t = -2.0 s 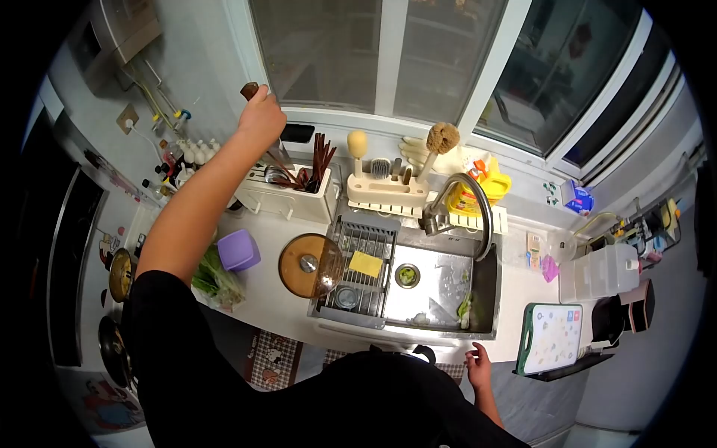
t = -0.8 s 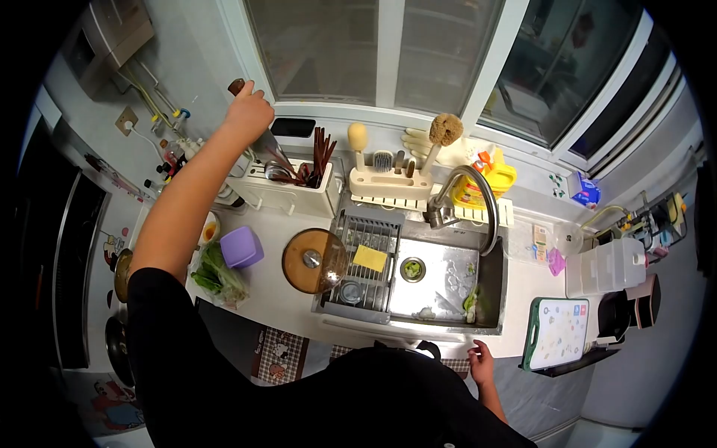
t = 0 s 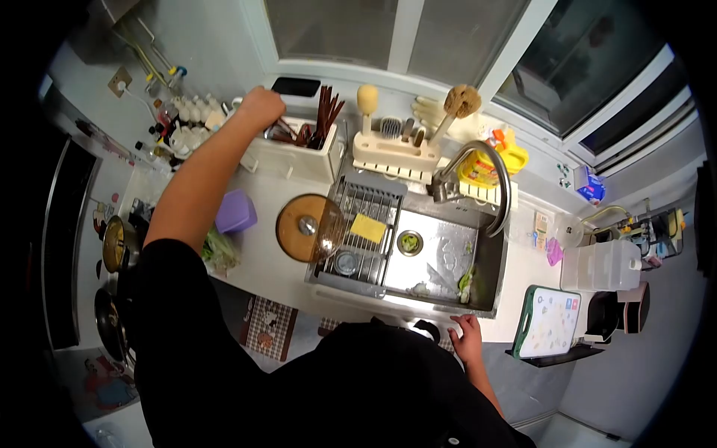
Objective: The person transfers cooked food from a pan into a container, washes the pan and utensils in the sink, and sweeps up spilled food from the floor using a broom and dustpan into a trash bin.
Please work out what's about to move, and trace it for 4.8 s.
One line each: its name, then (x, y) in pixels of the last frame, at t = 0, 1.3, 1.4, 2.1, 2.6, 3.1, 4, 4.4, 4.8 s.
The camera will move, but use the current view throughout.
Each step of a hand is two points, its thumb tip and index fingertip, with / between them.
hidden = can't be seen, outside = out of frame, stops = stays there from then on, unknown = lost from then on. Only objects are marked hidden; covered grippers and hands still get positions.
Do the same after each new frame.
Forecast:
right hand: (452, 330)/(455, 319) (340, 295)/(336, 292) (330, 292)/(326, 289) (254, 323)/(244, 309) (149, 337)/(148, 336) (109, 353)/(104, 346) (240, 433)/(240, 430) (267, 414)/(264, 408) (273, 406)/(273, 402)

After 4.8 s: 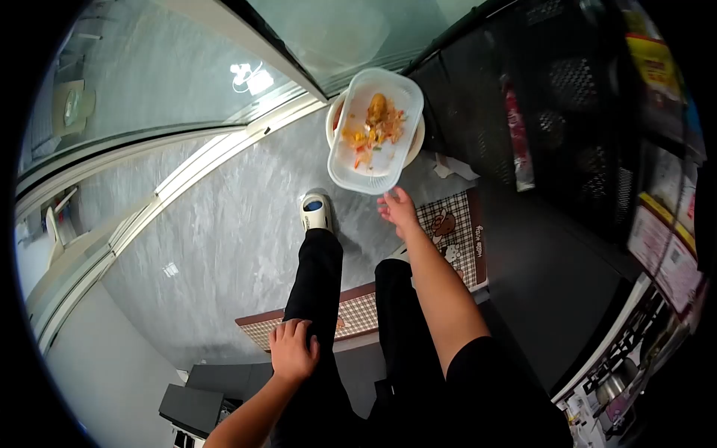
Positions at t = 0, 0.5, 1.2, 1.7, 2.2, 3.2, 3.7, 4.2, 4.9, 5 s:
clear rectangular plastic container: (375, 130) (373, 148) (403, 211) stops
black wok with metal handle: (666, 314) (666, 314) (666, 314) (666, 314) (666, 314) (663, 317) (651, 355) (581, 435) (455, 444) (411, 414)
metal spatula: (658, 343) (658, 343) (658, 343) (658, 343) (658, 343) (657, 350) (633, 406) outside outside (469, 432)
bunch of reddish-brown chopsticks: (652, 356) (652, 356) (652, 356) (652, 356) (652, 356) (653, 361) (623, 418) outside outside (458, 444)
left hand: (314, 339)/(309, 323) (327, 340)/(325, 326) (305, 331)/(304, 315) (335, 335)/(334, 318) (575, 413)/(578, 392) (626, 395)/(626, 393) outside outside outside outside
right hand: (385, 194)/(386, 187) (388, 199)/(384, 199) (412, 246)/(412, 247) (439, 301)/(427, 298) (565, 425)/(562, 418) (646, 369)/(643, 368) (592, 442)/(604, 429) outside outside outside/(478, 445)

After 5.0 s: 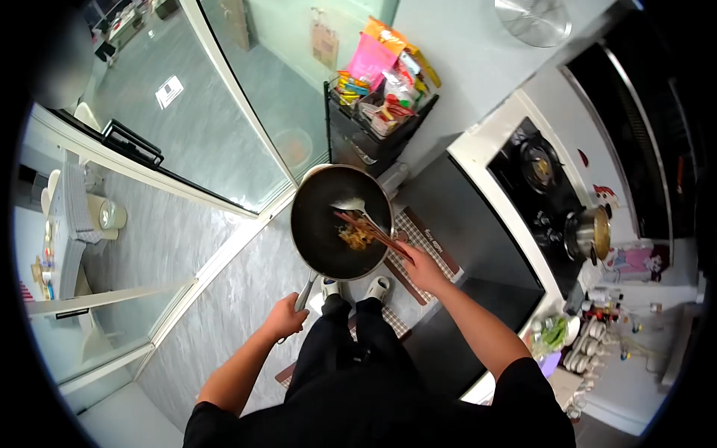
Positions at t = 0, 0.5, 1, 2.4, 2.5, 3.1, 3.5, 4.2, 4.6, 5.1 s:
black wok with metal handle: (342, 222) (310, 195) (321, 185) (314, 177) (315, 177) (311, 176) (308, 179) (385, 249) (519, 382) outside
metal spatula: (374, 224) (333, 201) (343, 193) (342, 192) (343, 192) (338, 189) (346, 194) (399, 302) (492, 417) outside
bunch of reddish-brown chopsticks: (374, 233) (337, 208) (346, 200) (346, 198) (347, 198) (342, 196) (350, 202) (411, 305) (482, 423) outside
left hand: (309, 313)/(302, 310) (303, 264)/(296, 262) (309, 244)/(303, 242) (304, 235)/(300, 232) (305, 234)/(300, 231) (300, 233)/(296, 231) (295, 238)/(291, 235) (307, 343)/(299, 332) (434, 407)/(440, 393) outside
right hand: (404, 261)/(399, 243) (361, 217)/(352, 205) (368, 207)/(361, 198) (369, 203)/(359, 195) (372, 203)/(362, 194) (365, 205)/(357, 193) (371, 214)/(366, 203) (408, 339)/(398, 335) (463, 445)/(461, 432) outside

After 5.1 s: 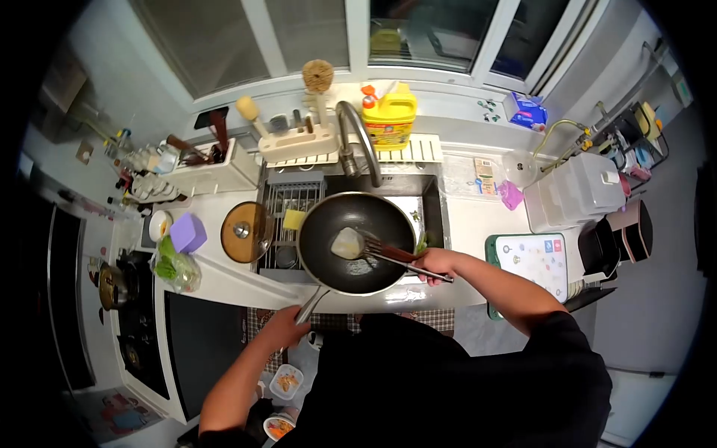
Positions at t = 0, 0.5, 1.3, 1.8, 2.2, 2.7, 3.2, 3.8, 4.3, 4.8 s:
black wok with metal handle: (356, 243) (383, 228) (373, 233) stops
metal spatula: (382, 256) (400, 233) (390, 228) (384, 234) stops
bunch of reddish-brown chopsticks: (399, 253) (409, 235) (402, 233) hidden hidden hidden hidden hidden hidden hidden
left hand: (309, 327)/(306, 324) (342, 272)/(338, 272) (320, 269)/(317, 258) outside outside unknown
right hand: (413, 265)/(411, 272) (414, 246)/(417, 255) (411, 251)/(416, 244) (373, 259)/(379, 254) outside outside outside outside outside outside

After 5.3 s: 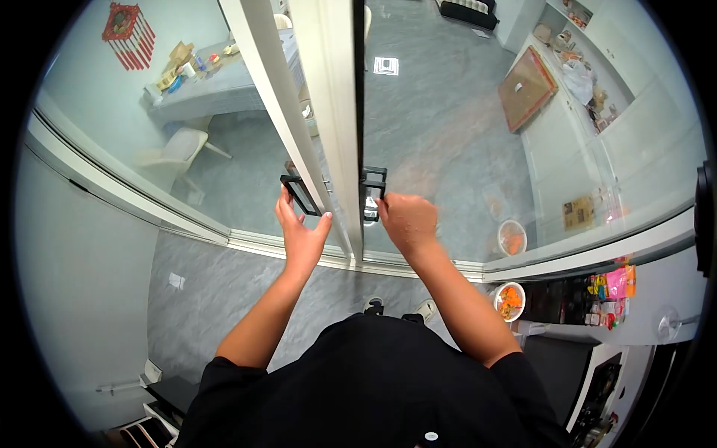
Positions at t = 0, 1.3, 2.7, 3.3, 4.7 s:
sliding glass door with black handle: (301, 195) (361, 267) hidden hidden hidden
sliding glass door with black handle: (373, 196) (402, 248) hidden hidden hidden
left hand: (330, 215)/(286, 186) (361, 384)/(360, 379) outside outside outside
right hand: (380, 201)/(393, 210) outside outside outside outside

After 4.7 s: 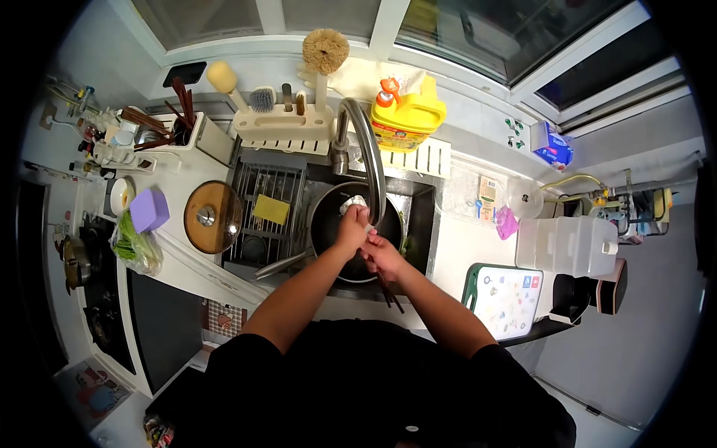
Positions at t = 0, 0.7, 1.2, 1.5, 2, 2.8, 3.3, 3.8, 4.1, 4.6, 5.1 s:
metal spatula: (364, 225) (361, 228) (373, 228) (376, 244) stops
bunch of reddish-brown chopsticks: (379, 273) (375, 263) (381, 257) (387, 186) (365, 186) (389, 282) (385, 243) (372, 241) (377, 232) (378, 248) hidden
left hand: (368, 210)/(369, 214) (334, 193)/(337, 187) (370, 79)/(394, 69) (365, 93)/(393, 91) (390, 100)/(394, 87) (370, 181)/(370, 161) (370, 256)/(361, 260) (358, 259)/(360, 272) (360, 252)/(358, 269) (361, 237)/(347, 214) (393, 225)/(387, 205)
right hand: (361, 239)/(363, 247) (352, 209)/(348, 220) (366, 211)/(360, 214) (408, 131)/(395, 128) (414, 121)/(406, 114) (440, 223)/(429, 243) (408, 208)/(394, 221) (381, 218)/(371, 219) (378, 216)/(367, 221) (388, 219)/(372, 214) (415, 232)/(380, 218)

